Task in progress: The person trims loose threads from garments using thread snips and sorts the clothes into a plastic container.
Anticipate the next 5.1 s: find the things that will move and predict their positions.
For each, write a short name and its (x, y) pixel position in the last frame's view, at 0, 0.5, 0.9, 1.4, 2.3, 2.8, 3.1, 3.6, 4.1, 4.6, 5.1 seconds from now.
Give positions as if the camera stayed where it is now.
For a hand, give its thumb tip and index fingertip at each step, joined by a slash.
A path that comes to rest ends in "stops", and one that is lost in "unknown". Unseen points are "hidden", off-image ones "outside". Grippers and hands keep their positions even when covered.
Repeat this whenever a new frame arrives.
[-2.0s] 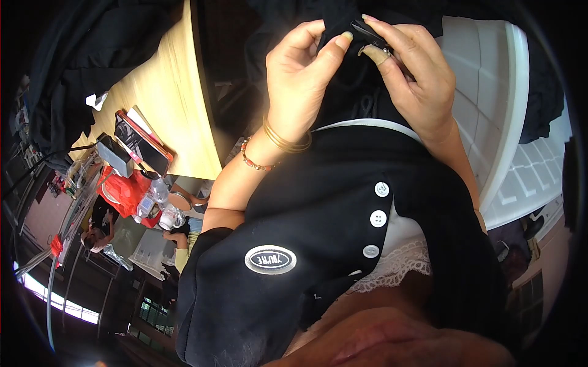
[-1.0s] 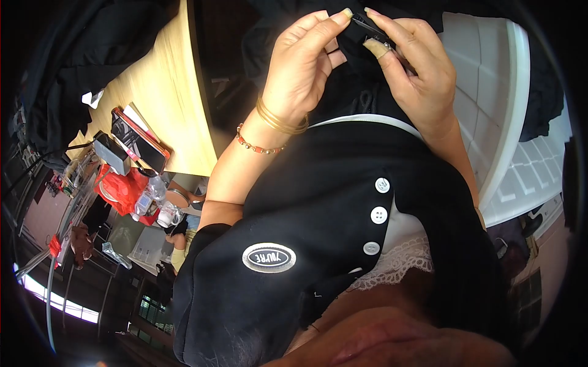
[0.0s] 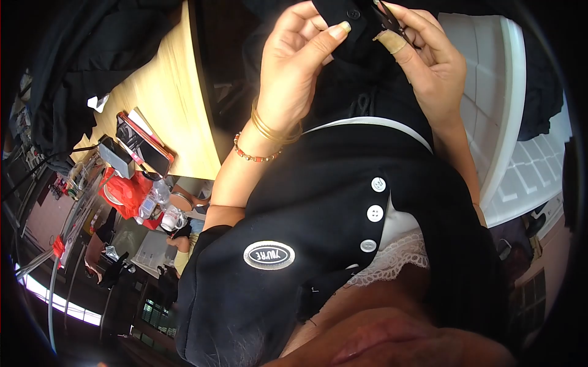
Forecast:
black thread snips: (392, 23) (390, 24) (396, 17) (402, 20) (381, 31) (397, 22) (382, 21) (384, 33) (391, 23) (386, 19) (386, 39)
black buttoned garment: (356, 46) (350, 52) (354, 50) (353, 57) (348, 51) (349, 47) (348, 51) (347, 58) (346, 54) (347, 56) (343, 62)
left hand: (333, 30)/(327, 4) (341, 32)/(345, 2) (346, 36)/(354, 9) (343, 37)/(349, 19) (329, 26)/(336, 9) (330, 26)/(333, 5) (330, 24)/(333, 4) (332, 30)/(337, 11) (333, 29)/(334, 0) (322, 30)/(323, 11) (325, 33)/(330, 15)
right hand: (378, 40)/(377, 9) (358, 43)/(359, 26) (375, 37)/(367, 25) (374, 39)/(369, 29) (368, 42)/(359, 7) (365, 38)/(358, 6) (355, 28)/(352, 15) (351, 33)/(354, 21) (360, 29)/(355, 18) (356, 28)/(352, 19) (351, 38)/(351, 21)

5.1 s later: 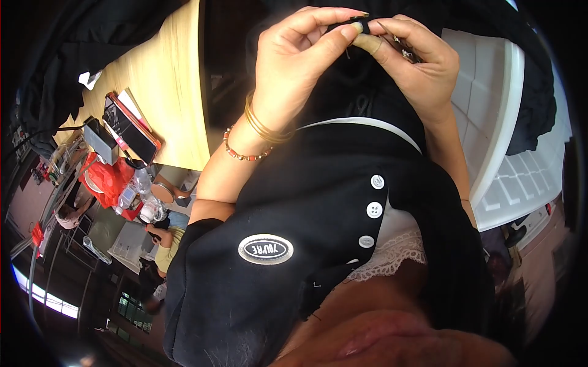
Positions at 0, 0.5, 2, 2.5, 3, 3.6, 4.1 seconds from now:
black thread snips: (399, 46) (396, 34) (401, 37) (401, 46) (424, 29) (422, 32) (406, 38)
black buttoned garment: (354, 62) (354, 58) (362, 63) (369, 68) (371, 61) (388, 63) (390, 71)
left hand: (341, 32)/(349, 16) (340, 27)/(347, 12) (346, 30)/(347, 18) (356, 33)/(358, 16) (364, 31)/(371, 17) (367, 28)/(370, 17) (368, 36)/(376, 23)
right hand: (364, 40)/(368, 24) (381, 34)/(377, 13) (381, 43)/(378, 16) (377, 37)/(378, 19) (388, 23)/(385, 17) (407, 40)/(409, 9) (401, 48)/(397, 20)

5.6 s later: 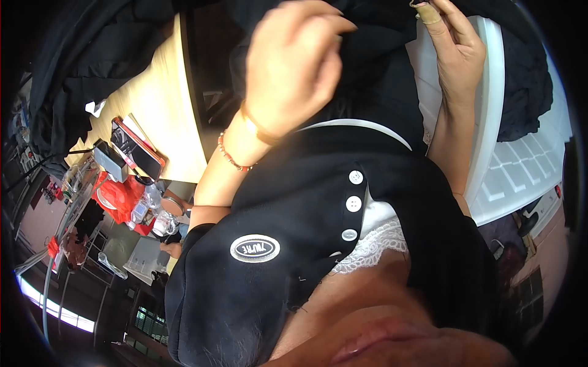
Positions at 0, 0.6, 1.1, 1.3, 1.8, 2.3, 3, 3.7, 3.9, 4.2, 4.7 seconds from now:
black thread snips: (434, 9) (386, 18) outside outside outside outside (373, 1) outside outside outside outside
black buttoned garment: (372, 41) (344, 35) (334, 11) (329, 12) (339, 15) (356, 9) (337, 20) (334, 0) outside (86, 25) (79, 61)
left hand: (322, 38)/(343, 21) (309, 4)/outside outside outside outside outside outside (299, 16)/outside outside unknown
right hand: (416, 8)/outside (369, 20)/(374, 10) (370, 1)/outside (362, 2)/outside outside outside (353, 12)/outside outside outside outside (411, 5)/outside

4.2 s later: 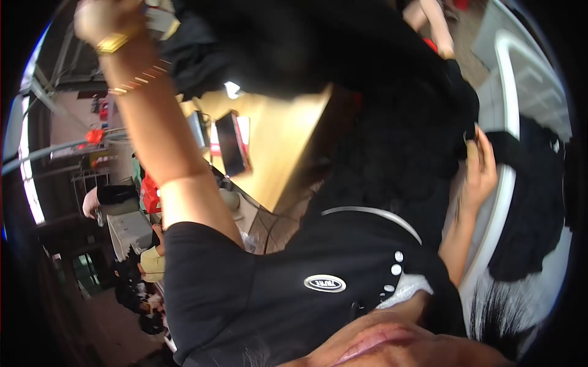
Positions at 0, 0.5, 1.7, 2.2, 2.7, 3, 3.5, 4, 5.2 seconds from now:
black thread snips: (477, 142) (470, 148) (469, 160) (456, 165) (453, 167) (433, 165) (453, 156) (457, 153) (478, 147)
black buttoned garment: (294, 41) (240, 47) (258, 51) stops
black garment with white label: hidden (412, 156) (397, 152) (410, 169) (404, 148) (399, 145) (386, 118) (396, 156) (427, 140)
left hand: outside outside (348, 49)/(356, 46) (394, 182)/(400, 171) (382, 82)/(387, 87) (383, 79)/(389, 82) (329, 60)/(354, 55) (331, 133)/(323, 145) (401, 117)/(400, 83)
right hand: (469, 144)/(475, 128) (461, 153)/(470, 139) (456, 160)/(462, 147) (445, 161)/(445, 153) (441, 164)/(443, 152) (418, 166)/(425, 154) (441, 153)/(448, 139) (442, 145)/(459, 127) (467, 147)/(460, 145)

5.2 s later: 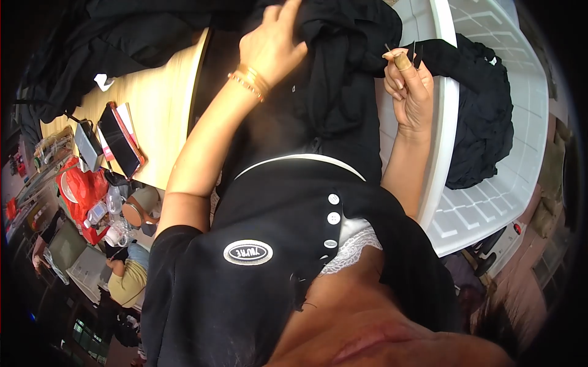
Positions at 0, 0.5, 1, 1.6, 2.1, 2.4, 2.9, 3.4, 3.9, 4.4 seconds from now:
black thread snips: (413, 57) (383, 37) (368, 41) (340, 106) (438, 90) (381, 79) (340, 101) (369, 75) (352, 131) (338, 74)
black garment with white label: (340, 60) (319, 72) (296, 69) (349, 45) (278, 71) (309, 69) (343, 72) (336, 69) (336, 74) (321, 94)
left hand: (301, 40)/(294, 2) (338, 162)/(354, 152) (363, 152)/(374, 132) (312, 28)/(332, 33) (211, 46)/(230, 34) (214, 79)/(219, 58) (355, 36)/(335, 26) (326, 35)/(325, 33) (281, 31)/(292, 28) (294, 58)/(299, 51)
right hand: (398, 58)/(387, 57) (373, 39)/(378, 25) (355, 40)/(356, 35) (312, 123)/(306, 102) (414, 91)/(407, 80) (370, 73)/(369, 70) (330, 105)/(330, 104) (357, 75)/(363, 66) (344, 135)/(341, 122) (327, 78)/(325, 52)

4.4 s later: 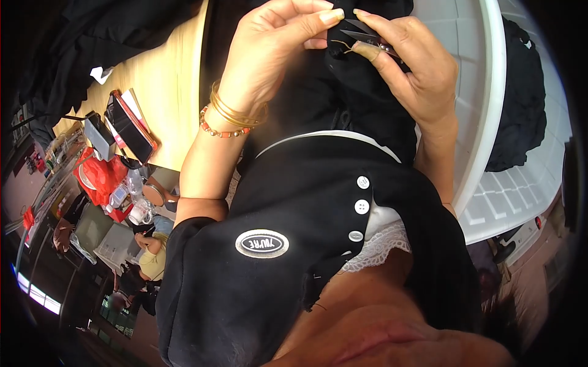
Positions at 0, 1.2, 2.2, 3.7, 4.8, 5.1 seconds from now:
black thread snips: (375, 41) (361, 45) (361, 33) (381, 14) (435, 26) (437, 25)
black garment with white label: (354, 64) (340, 62) (339, 58) (351, 43) outside outside
left hand: (317, 20)/(322, 12) (314, 23)/(322, 16) (317, 32)/(329, 24) (337, 4)/(349, 1) unknown
right hand: (361, 45)/(357, 14) (359, 53)/(350, 30) (356, 40)/(353, 19) (373, 20)/(375, 1) (421, 19)/(424, 5) (424, 22)/(428, 8)

